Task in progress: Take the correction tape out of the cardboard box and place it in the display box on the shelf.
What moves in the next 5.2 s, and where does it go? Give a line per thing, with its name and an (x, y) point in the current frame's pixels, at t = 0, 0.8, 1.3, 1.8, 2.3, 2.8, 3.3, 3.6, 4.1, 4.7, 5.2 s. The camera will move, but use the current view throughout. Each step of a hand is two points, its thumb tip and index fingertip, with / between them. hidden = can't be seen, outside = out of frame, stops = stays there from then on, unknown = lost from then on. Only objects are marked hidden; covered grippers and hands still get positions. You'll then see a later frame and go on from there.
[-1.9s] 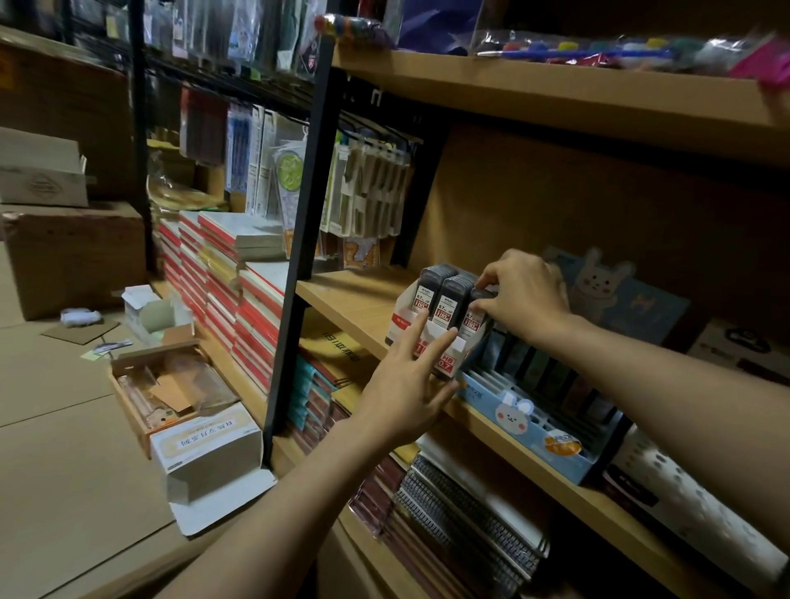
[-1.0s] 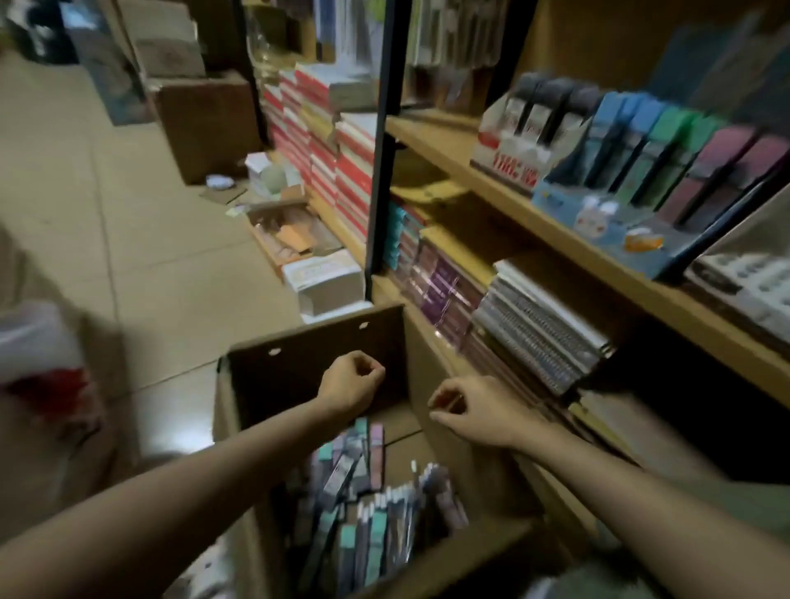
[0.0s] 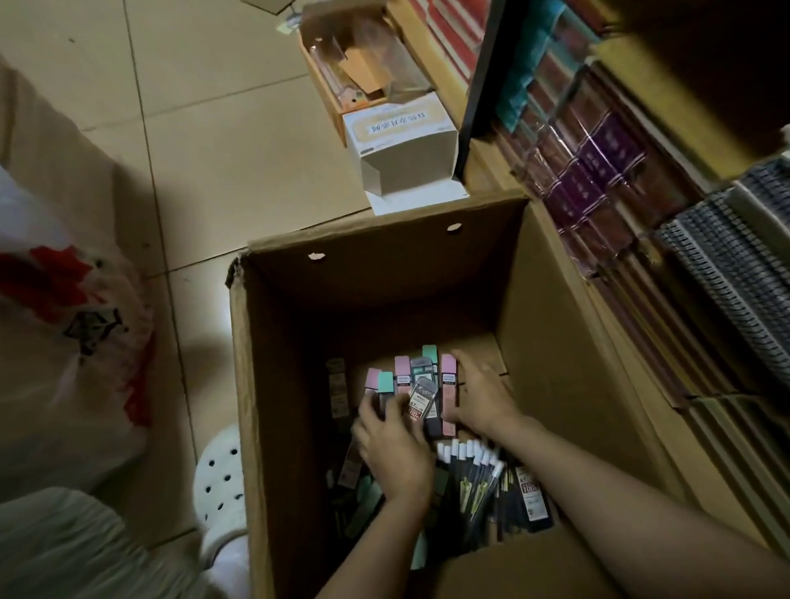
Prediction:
black case with white label: (418, 404) (406, 408) (404, 408) (380, 406) (410, 376) (730, 202) hidden hidden hidden hidden hidden
slim pink case: (449, 394) (458, 417) (434, 410) (407, 402) (439, 387) outside hidden hidden hidden hidden hidden
slim green case: (431, 364) (431, 364) (431, 364) (444, 386) (483, 362) outside hidden hidden hidden hidden hidden
left hand: (416, 419)/(404, 394) (422, 415)/(424, 404) (433, 407)/(423, 396) (404, 398)/(395, 394) (439, 379)/(440, 366) outside unknown
right hand: (440, 416)/(449, 352) (458, 420)/(463, 373) (447, 400)/(437, 357) (434, 418)/(440, 351) (483, 342)/(486, 311) unknown

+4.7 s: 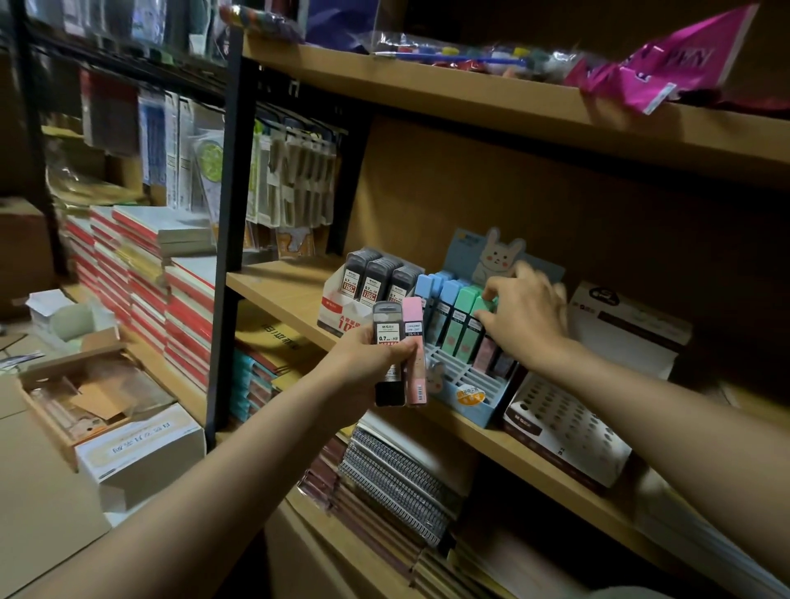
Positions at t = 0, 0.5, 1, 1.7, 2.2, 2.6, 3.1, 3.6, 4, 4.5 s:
black case with white label: (389, 351) (384, 345) (368, 348) (396, 364) (398, 347) (399, 306) (396, 280) (394, 299) stops
slim pink case: (415, 350) (410, 346) (494, 307) (492, 336) (498, 323) stops
left hand: (414, 345)/(420, 335) (410, 340)/(417, 329) (383, 339)/(388, 331) (402, 367)/(411, 346) (399, 346)/(411, 336) (387, 329)/(385, 314) (384, 350)/(386, 299) (380, 357)/(386, 300) (386, 379)/(387, 315) outside
right hand: (477, 309)/(484, 295) (414, 311)/(418, 283) (499, 287)/(507, 258) (510, 335)/(517, 318) (485, 313)/(499, 284) (407, 286)/(416, 264) (400, 261)/(408, 248) (396, 273)/(402, 270) (412, 295)/(408, 280) outside

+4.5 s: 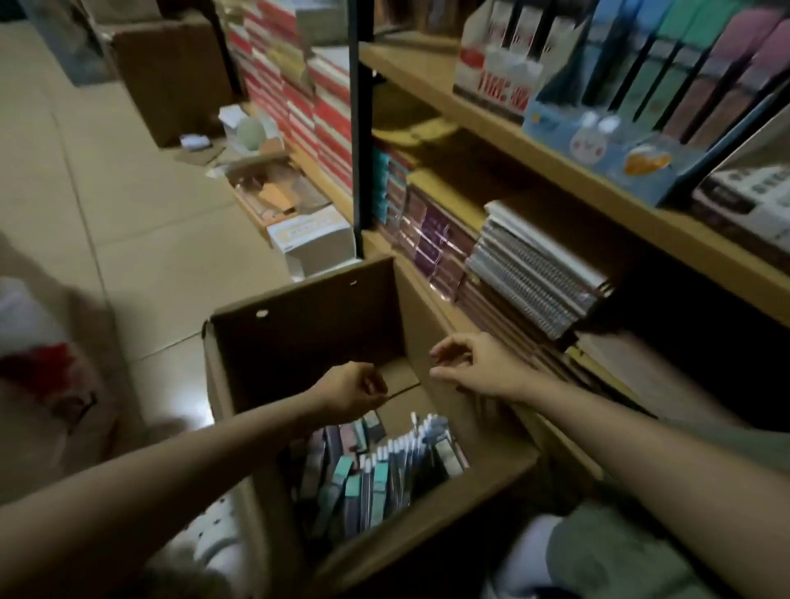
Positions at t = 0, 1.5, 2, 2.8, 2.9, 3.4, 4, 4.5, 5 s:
black case with white label: hidden (360, 380) (360, 380) (360, 380) (360, 380) (350, 359) (341, 389) (334, 394) (339, 386)
slim blue case: hidden (430, 445) (430, 445) (430, 445) (430, 445) (393, 400) (385, 410) (363, 415) (367, 406)
slim pink case: hidden (445, 442) (445, 442) (445, 442) (445, 442) hidden hidden (405, 401) (403, 399)
left hand: (387, 394)/(385, 388) (412, 436)/(410, 411) (431, 487)/(455, 463) (372, 427)/(348, 393) (373, 423)/(351, 394) (360, 394)/(346, 374) (373, 414)/(370, 409) (364, 421)/(359, 415) (371, 411)/(365, 405)
right hand: (432, 374)/(431, 357) (393, 313)/(389, 303) (429, 336)/(437, 305) (387, 369)/(376, 347) (392, 401)/(391, 378) (388, 407)/(392, 384) (381, 413)/(387, 408) (415, 422)/(411, 390) (405, 403)/(397, 364)

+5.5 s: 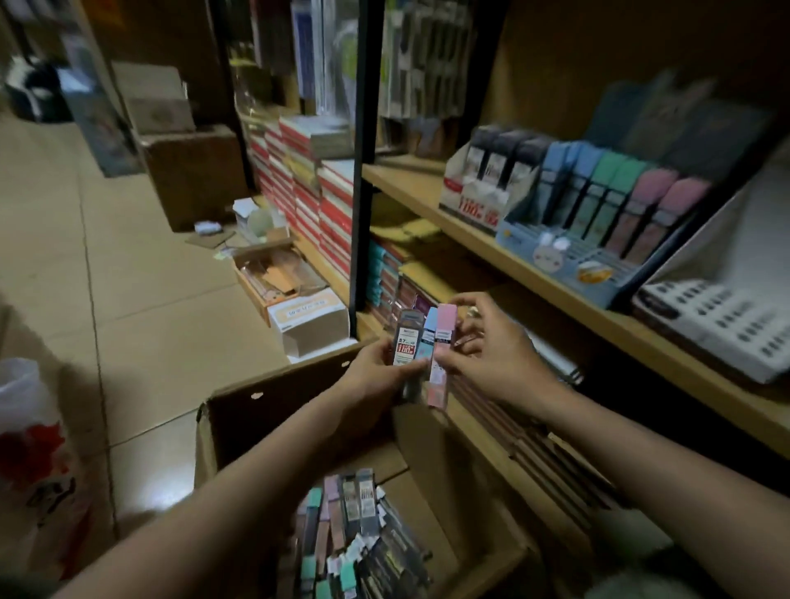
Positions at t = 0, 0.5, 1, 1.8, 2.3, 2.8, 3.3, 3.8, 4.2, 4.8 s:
black case with white label: (406, 347) (488, 247) (496, 194) (495, 201) (500, 195) (469, 207) (475, 207) (480, 202) (506, 173) (518, 166)
slim blue case: (425, 346) (507, 254) (518, 205) (520, 212) (526, 202) (569, 178) (565, 193) (568, 184) hidden hidden
slim pink case: (442, 354) (629, 226) (648, 197) (627, 200) hidden hidden hidden hidden hidden hidden
left hand: (426, 361)/(423, 345) (505, 266)/(502, 251) (522, 214)/(521, 204) (522, 222)/(523, 206) (524, 211)/(524, 199) (479, 225)/(477, 202) (482, 228)/(482, 201) (484, 221)/(489, 197) (492, 199)/(498, 174) (490, 231)/(492, 178)
right hand: (433, 352)/(446, 303) (594, 247)/(654, 190) (647, 201)/(676, 165) (626, 212)/(645, 183) (526, 183)/(545, 147) (569, 162)/(589, 135) (565, 177)/(584, 153) (563, 155)/(573, 129) (514, 143)/(521, 124) (519, 138)/(524, 120)

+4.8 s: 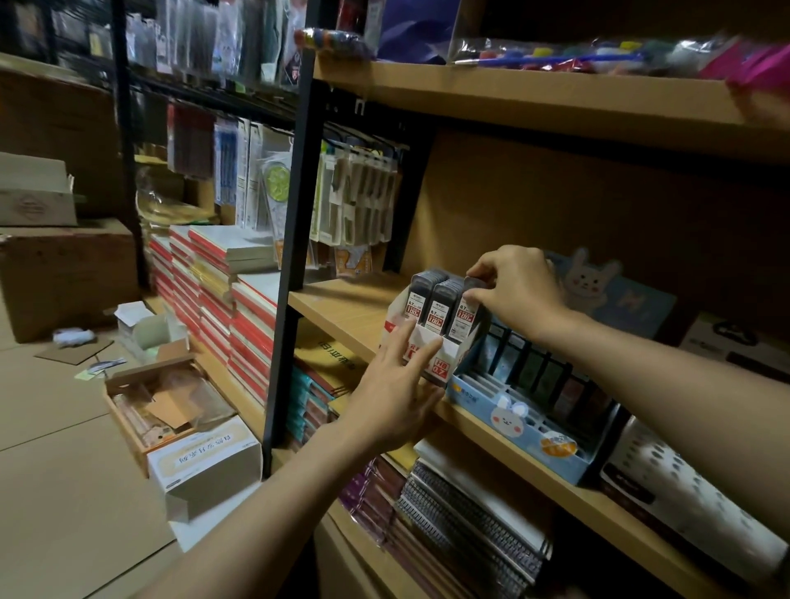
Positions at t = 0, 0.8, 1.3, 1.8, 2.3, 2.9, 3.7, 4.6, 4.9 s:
left hand: (443, 388)/(440, 329) (342, 533)/(349, 475) outside outside outside outside outside outside outside
right hand: (464, 292)/(467, 275) (383, 519)/(367, 512) outside unknown

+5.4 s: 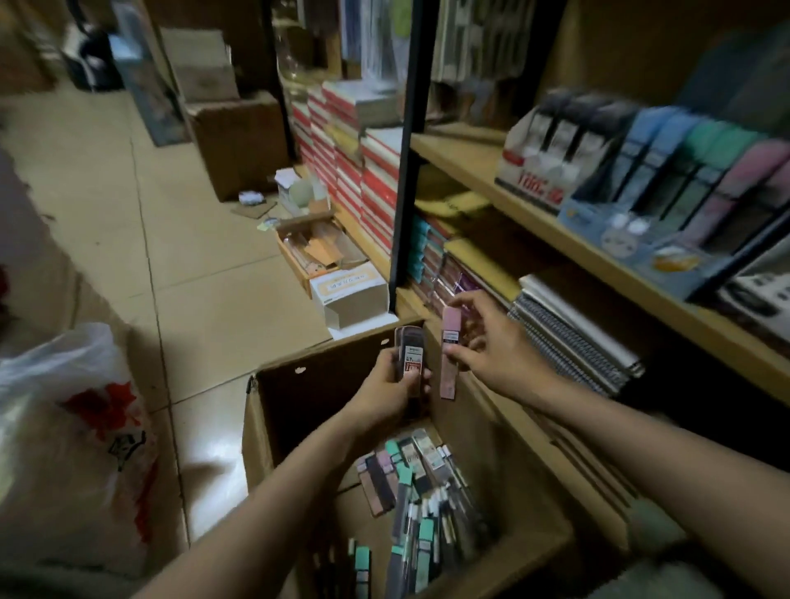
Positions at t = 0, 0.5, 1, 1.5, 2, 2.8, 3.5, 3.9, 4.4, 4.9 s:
black case with white label: (407, 361) (518, 221) (556, 197) (545, 188) (547, 171) (542, 97) (523, 129) (528, 111) hidden hidden
black case with white label: (413, 362) (518, 224) (555, 202) (545, 191) (547, 175) (542, 98) (524, 130) (526, 114) hidden hidden
slim pink case: (449, 352) (671, 168) (789, 156) (770, 176) hidden hidden hidden (769, 173) hidden hidden
left hand: (415, 366)/(414, 348) (525, 226)/(537, 201) (562, 207)/(561, 171) (550, 196)/(551, 161) (547, 182)/(561, 137) (528, 186)/(515, 135) (535, 199)/(520, 150) (465, 271)/(470, 262) (392, 494)/(389, 492) (405, 499)/(391, 487)
right hand: (444, 348)/(447, 304) (658, 163)/(716, 106) (776, 168)/outside (751, 202)/(788, 165) (688, 133)/(692, 104) (555, 61)/(560, 51) (530, 100)/(539, 73) (489, 240)/(489, 235) (435, 459)/(436, 444) (431, 478)/(425, 430)

